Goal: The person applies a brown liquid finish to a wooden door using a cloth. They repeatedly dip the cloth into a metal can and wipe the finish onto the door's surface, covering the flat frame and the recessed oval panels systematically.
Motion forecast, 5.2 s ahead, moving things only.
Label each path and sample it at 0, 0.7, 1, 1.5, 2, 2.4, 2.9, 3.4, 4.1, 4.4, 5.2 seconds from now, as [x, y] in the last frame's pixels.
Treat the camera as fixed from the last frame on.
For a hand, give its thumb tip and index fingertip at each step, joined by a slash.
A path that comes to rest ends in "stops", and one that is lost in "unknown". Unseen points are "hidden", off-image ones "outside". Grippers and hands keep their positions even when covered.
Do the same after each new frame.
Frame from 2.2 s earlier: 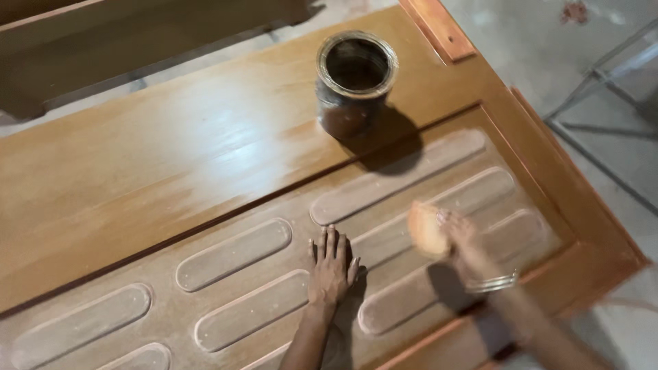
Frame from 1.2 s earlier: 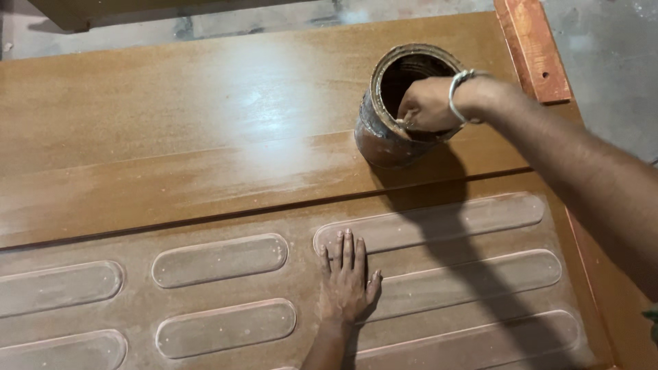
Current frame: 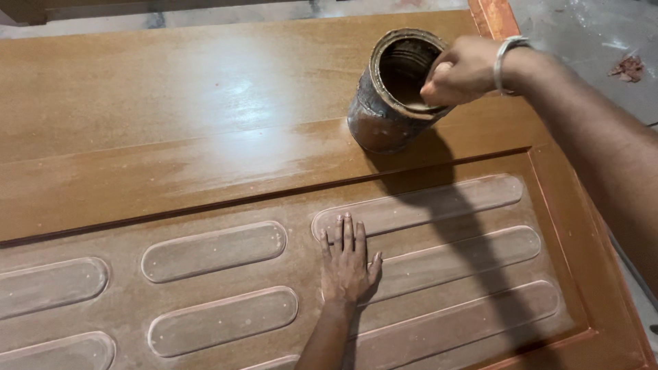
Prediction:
orange cloth: [422, 105] [459, 179] [487, 190] [429, 203] [374, 217] [437, 187] [316, 222] [482, 178] [473, 169] [530, 180] [463, 218]
left hand: [379, 254]/[358, 220] [383, 245]/[362, 214] [383, 244]/[360, 216] [367, 237]/[355, 216] [342, 246]/[321, 224] [331, 246]/[310, 227] [328, 252]/[305, 233] [330, 247]/[305, 230] [325, 251]/[304, 231] stops
right hand: [436, 84]/[435, 88] [471, 164]/[457, 163] [486, 202]/[484, 183] [439, 216]/[425, 202] [385, 236]/[374, 214] [457, 211]/[438, 192] [330, 231]/[316, 216] [493, 186]/[483, 174] [488, 182]/[476, 175] [535, 202]/[529, 180] [469, 226]/[462, 216]

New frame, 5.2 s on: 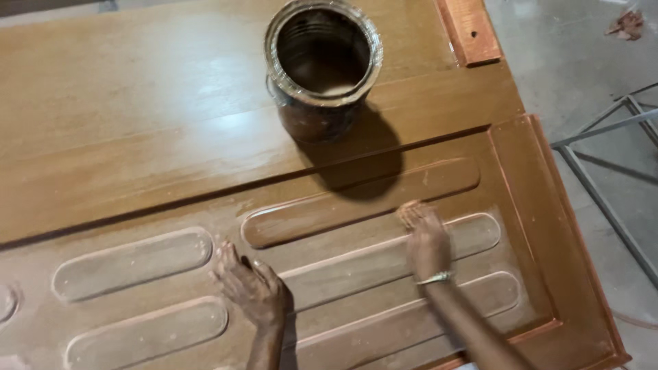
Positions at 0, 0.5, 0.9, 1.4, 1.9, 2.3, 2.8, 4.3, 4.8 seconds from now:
orange cloth: [409, 213] [295, 243] [272, 254] [231, 261] [247, 208] [242, 209] [273, 202] [460, 171] [213, 216]
left hand: [257, 260]/[227, 242] [175, 287]/[147, 270] [196, 276]/[170, 248] [192, 277]/[166, 249] [199, 277]/[174, 249] [206, 278]/[179, 247] [205, 277]/[179, 247] [204, 266]/[182, 239] [203, 269]/[175, 243]
right hand: [415, 221]/[408, 210] [307, 255]/[294, 246] [274, 266]/[265, 251] [243, 277]/[226, 262] [244, 203]/[250, 189] [237, 207]/[245, 188] [281, 210]/[271, 197] [453, 191]/[452, 158] [243, 228]/[224, 215]

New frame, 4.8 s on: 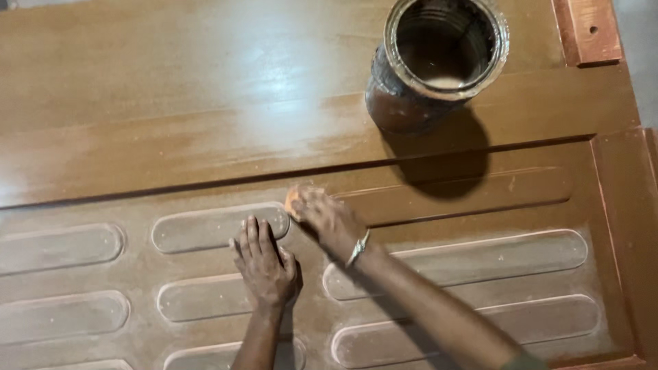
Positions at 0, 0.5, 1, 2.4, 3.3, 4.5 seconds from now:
orange cloth: [297, 200] [382, 179] [144, 195] [367, 245] [550, 226] [576, 242]
left hand: [283, 250]/[262, 222] [279, 254]/[255, 225] [166, 283]/[137, 269] [237, 255]/[219, 225] [323, 264]/[306, 236] [355, 286]/[340, 259]
right hand: [323, 216]/[306, 201] [394, 195]/[381, 184] [143, 217]/[133, 205] [382, 270]/[365, 238] [556, 253]/[537, 231] [576, 248]/[566, 233]

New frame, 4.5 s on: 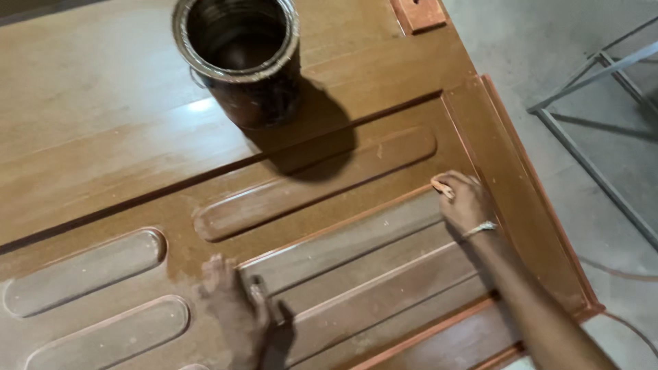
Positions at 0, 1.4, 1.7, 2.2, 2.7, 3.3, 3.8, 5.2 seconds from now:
orange cloth: [442, 187] [464, 205] [395, 247] [368, 250] [341, 266] [241, 311] [241, 292] [228, 268]
left hand: [254, 287]/[229, 264] [338, 277]/[321, 247] [336, 275]/[321, 245] [291, 288]/[272, 257] [175, 318]/[150, 292] [181, 332]/[161, 297] [182, 329]/[157, 295] [184, 330]/[162, 295]
right hand: [443, 192]/[434, 181] [458, 224]/[466, 199] [405, 260]/[398, 237] [368, 262]/[362, 256] [355, 280]/[336, 267] [249, 315]/[242, 300] [235, 294]/[239, 276] [247, 273]/[230, 263]

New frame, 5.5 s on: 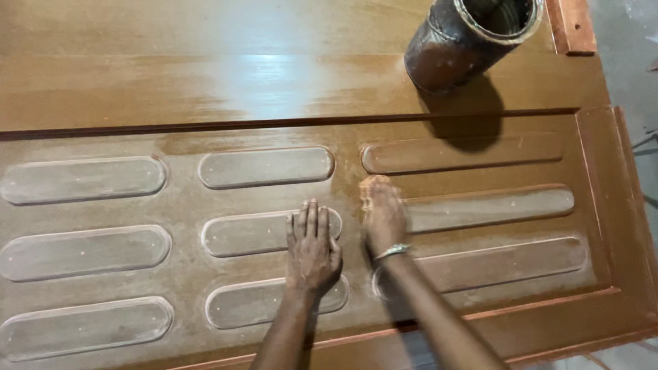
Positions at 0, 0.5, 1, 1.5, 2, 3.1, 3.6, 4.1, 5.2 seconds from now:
orange cloth: [372, 188] [524, 168] [437, 201] [569, 171] [387, 212] [446, 235] [521, 231] [413, 253] [589, 239]
left hand: [332, 241]/[320, 205] [333, 231]/[321, 199] [345, 234]/[332, 203] [415, 246]/[404, 216] [388, 244]/[352, 218] [368, 244]/[353, 215] [360, 248]/[346, 212] [360, 242]/[347, 210] [361, 236]/[347, 205]
right hand: [378, 195]/[374, 181] [530, 181]/[520, 168] [445, 218]/[438, 196] [564, 193]/[562, 168] [380, 243]/[375, 219] [445, 254]/[437, 241] [519, 235]/[517, 223] [422, 255]/[421, 250] [588, 238]/[580, 248]

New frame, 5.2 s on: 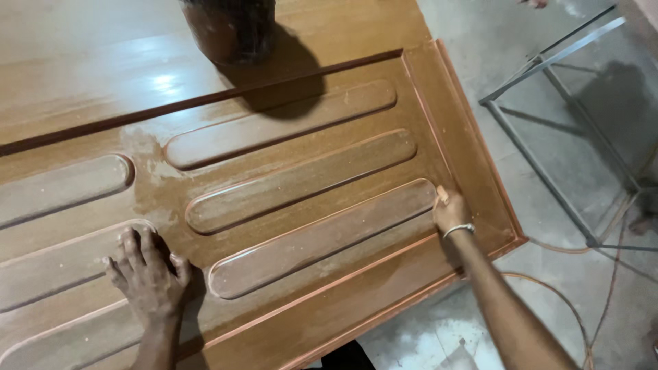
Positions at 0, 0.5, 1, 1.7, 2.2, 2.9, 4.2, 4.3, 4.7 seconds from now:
orange cloth: [441, 194] [346, 246] [394, 227] [349, 246] [301, 266] [184, 281] [363, 211] [397, 196] [244, 254]
left hand: [175, 255]/[142, 226] [173, 252]/[141, 223] [172, 254]/[139, 227] [161, 261]/[131, 238] [139, 270]/[111, 245] [119, 272]/[97, 248] [150, 273]/[124, 242] [151, 272]/[126, 241] [154, 277]/[135, 246]
right hand: [439, 194]/[436, 204] [357, 236]/[358, 236] [399, 218]/[396, 221] [229, 306]/[234, 296] [296, 269]/[303, 261] [196, 291]/[181, 274] [373, 231]/[361, 203] [400, 216]/[391, 186] [245, 273]/[233, 252]

